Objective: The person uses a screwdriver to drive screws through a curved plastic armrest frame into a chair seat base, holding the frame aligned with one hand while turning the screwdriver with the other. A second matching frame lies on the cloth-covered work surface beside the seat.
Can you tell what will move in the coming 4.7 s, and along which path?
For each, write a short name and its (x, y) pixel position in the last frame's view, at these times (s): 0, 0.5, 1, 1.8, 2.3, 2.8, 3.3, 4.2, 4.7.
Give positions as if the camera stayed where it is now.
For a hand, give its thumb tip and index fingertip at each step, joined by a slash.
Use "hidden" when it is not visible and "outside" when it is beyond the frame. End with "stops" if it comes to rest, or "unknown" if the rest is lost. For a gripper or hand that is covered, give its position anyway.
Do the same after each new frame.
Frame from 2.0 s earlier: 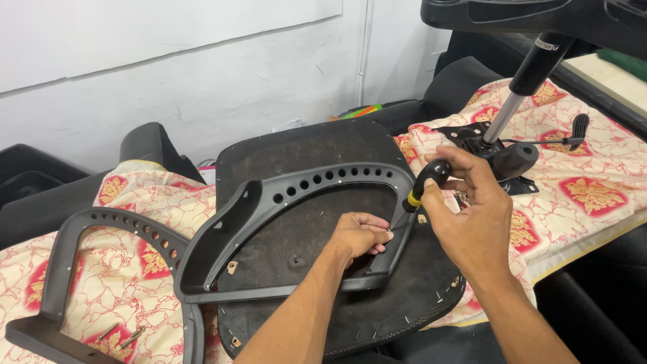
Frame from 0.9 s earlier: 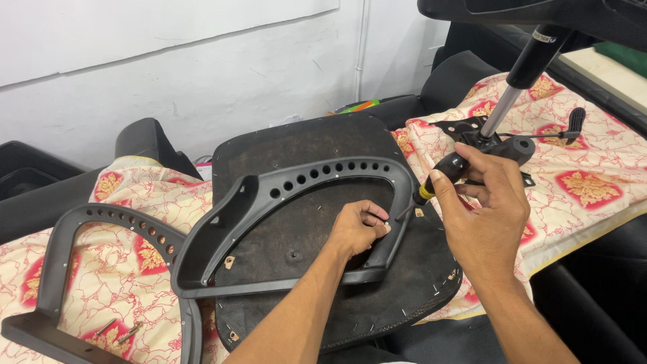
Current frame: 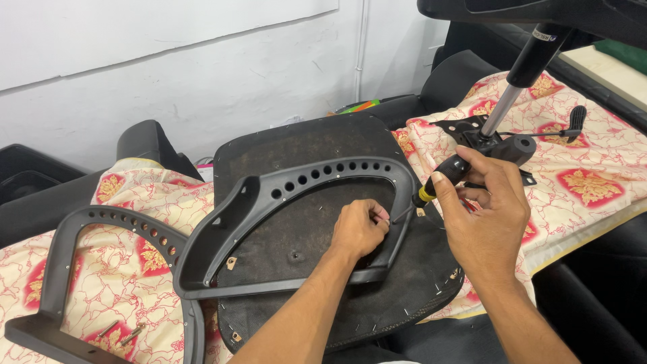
black curved plastic armrest frame: (302, 182) (302, 181) (300, 179) (304, 180) (321, 180) (321, 179) (323, 180) (320, 180) (318, 180)
black and yellow screwdriver: (431, 188) (431, 189) (424, 196) (460, 189) (465, 184) (462, 179) (446, 178) (433, 170) (415, 175)
left hand: (383, 226)/(383, 221) (385, 227)/(382, 215) (337, 217)/(334, 215) (400, 209)/(385, 200) (420, 262)/(400, 226) (437, 234)/(405, 221) (440, 238)/(404, 223) (436, 240)/(402, 222) (434, 240)/(400, 222)
right hand: (437, 177)/(456, 148) (437, 179)/(456, 151) (432, 187)/(451, 159) (473, 178)/(501, 156) (479, 175)/(511, 148) (472, 170)/(497, 138) (449, 167)/(468, 133) (431, 159)/(446, 128) (412, 168)/(422, 138)

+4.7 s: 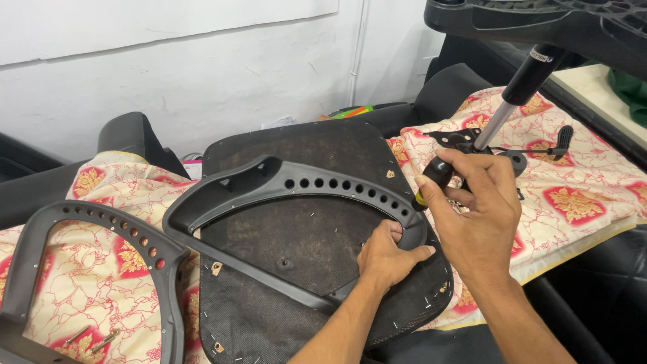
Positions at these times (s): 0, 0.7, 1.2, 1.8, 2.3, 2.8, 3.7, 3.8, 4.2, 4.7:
black and yellow screwdriver: (427, 189) (419, 195) (426, 193) (417, 205) (421, 201) (426, 196) (429, 188) (428, 187) (426, 191) (429, 192)
right hand: (423, 181)/(437, 151) (403, 202)/(419, 173) (414, 196)/(426, 173) (414, 200)/(419, 176) (407, 206)/(412, 181) (406, 202)/(426, 177) (417, 190)/(433, 164) (426, 186)/(436, 160) (421, 191)/(429, 164) (415, 195)/(430, 170)

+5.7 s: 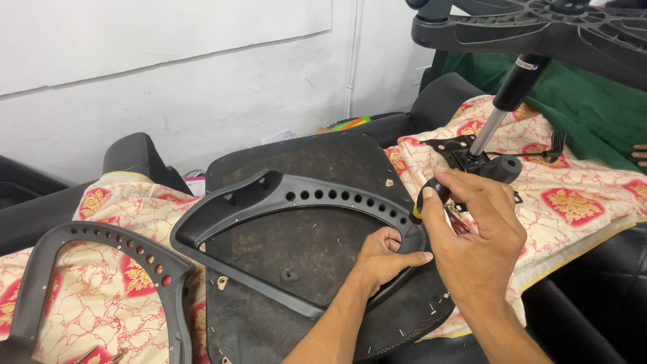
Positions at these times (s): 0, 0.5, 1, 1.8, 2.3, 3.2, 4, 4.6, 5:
black and yellow screwdriver: (425, 201) (423, 211) (408, 220) (400, 215) (411, 206) (416, 200) stops
right hand: (428, 194)/(438, 172) (435, 203)/(437, 177) (414, 211)/(421, 194) (407, 210)/(413, 184) (424, 195)/(421, 168) (419, 191)/(422, 163) (426, 181)/(430, 158) (430, 179)/(429, 157) (426, 183)/(430, 159)

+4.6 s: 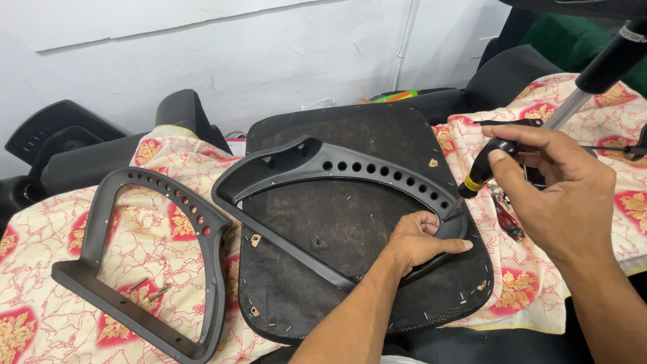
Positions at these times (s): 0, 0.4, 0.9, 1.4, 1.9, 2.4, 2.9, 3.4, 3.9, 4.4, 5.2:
left hand: (465, 247)/(446, 230) (467, 248)/(442, 224) (465, 248)/(443, 227) (466, 247)/(444, 228) (466, 247)/(444, 228) (466, 248)/(445, 228) (467, 248)/(445, 228) (467, 247)/(448, 229) (465, 246)/(446, 229) (465, 240)/(444, 225) (451, 232)/(441, 220)
right hand: (493, 156)/(495, 131) (487, 160)/(496, 134) (495, 152)/(503, 127) (498, 152)/(500, 128) (486, 154)/(498, 131) (502, 152)/(512, 130) (497, 151)/(506, 132) (489, 152)/(503, 134) (500, 150)/(513, 126) (497, 159)/(505, 133) (507, 154)/(512, 127)

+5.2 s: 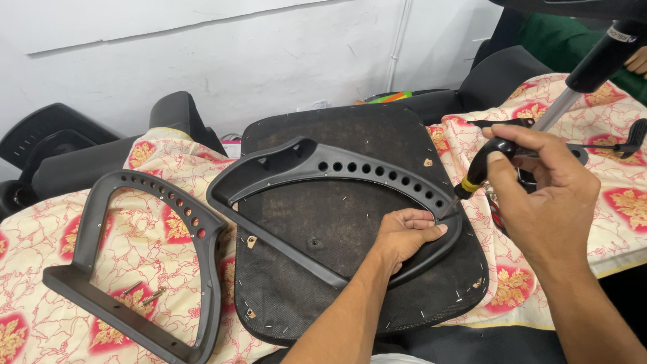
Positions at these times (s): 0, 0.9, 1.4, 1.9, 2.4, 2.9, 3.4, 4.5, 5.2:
black and yellow screwdriver: (474, 177) (478, 178) (479, 176) (483, 179) (472, 177) (477, 169) (488, 171) stops
left hand: (443, 230)/(433, 219) (443, 230)/(427, 218) (442, 229)/(430, 218) (437, 229)/(431, 217) (435, 227)/(433, 216) (434, 229)/(426, 212) (443, 227)/(432, 214) (386, 207)/(382, 211) (357, 201)/(352, 198)
right hand: (493, 152)/(496, 126) (486, 156)/(500, 133) (488, 157)/(507, 125) (499, 160)/(499, 132) (476, 163)/(491, 132) (484, 149)/(500, 117) (507, 148)/(526, 117) (500, 154)/(522, 124) (504, 158)/(522, 130)

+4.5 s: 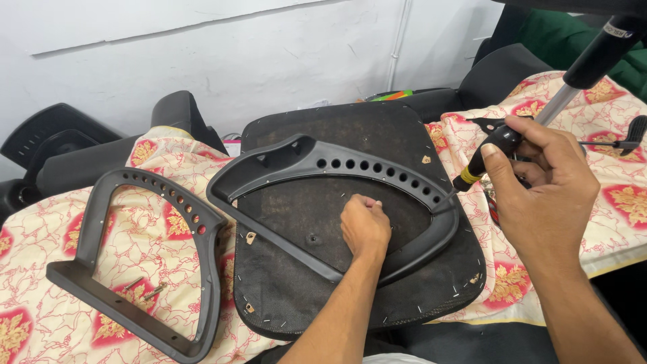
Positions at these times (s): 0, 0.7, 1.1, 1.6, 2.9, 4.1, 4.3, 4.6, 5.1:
black curved plastic armrest frame: (350, 165) (350, 165) (351, 169) (369, 183) stops
black and yellow screwdriver: (475, 168) (476, 167) (476, 159) (465, 155) (416, 162) (435, 158) (431, 162) (417, 165) (382, 163)
left hand: (381, 203)/(377, 207) (353, 197)/(348, 194) (397, 175)/(389, 183) (422, 205)/(408, 211) (400, 208)/(400, 213) (399, 211)/(402, 209) (400, 212)/(402, 210) (399, 212)/(403, 208) (388, 204)/(400, 209)
right hand: (488, 147)/(510, 118) (493, 152)/(511, 125) (488, 144)/(509, 114) (479, 134)/(502, 100) (420, 157)/(432, 124) (438, 154)/(469, 108) (432, 156)/(462, 112) (417, 162)/(442, 117) (368, 169)/(378, 139)

